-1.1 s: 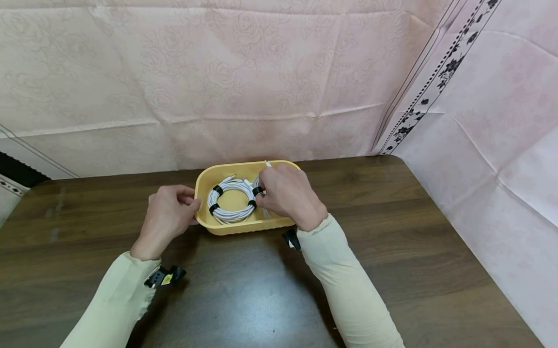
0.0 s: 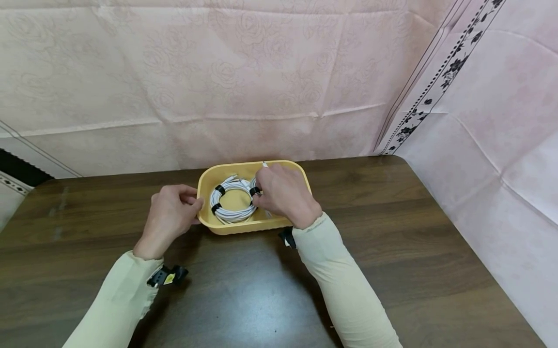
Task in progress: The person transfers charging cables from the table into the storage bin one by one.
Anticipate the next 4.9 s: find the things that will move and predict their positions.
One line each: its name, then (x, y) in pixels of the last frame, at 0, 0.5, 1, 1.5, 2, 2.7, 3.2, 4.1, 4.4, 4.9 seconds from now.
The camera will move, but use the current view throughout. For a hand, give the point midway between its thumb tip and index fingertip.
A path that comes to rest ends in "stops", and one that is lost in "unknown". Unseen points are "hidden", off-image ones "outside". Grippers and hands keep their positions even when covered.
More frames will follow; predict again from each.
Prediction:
small coiled white charging cable with black strap: (255, 190) (251, 191) (248, 191) (246, 191) (243, 191) (239, 193) (235, 193) (233, 194) stops
right hand: (261, 198) (257, 199) (253, 199) (251, 199) (249, 198) (244, 199) (241, 201) (237, 201) stops

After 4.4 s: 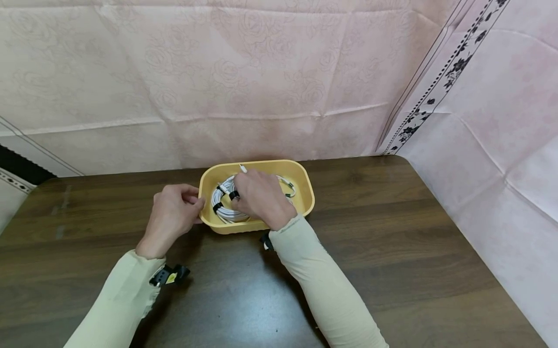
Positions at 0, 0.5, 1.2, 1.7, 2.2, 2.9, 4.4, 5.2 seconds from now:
small coiled white charging cable with black strap: (235, 194) (232, 195) (228, 198) (226, 199) stops

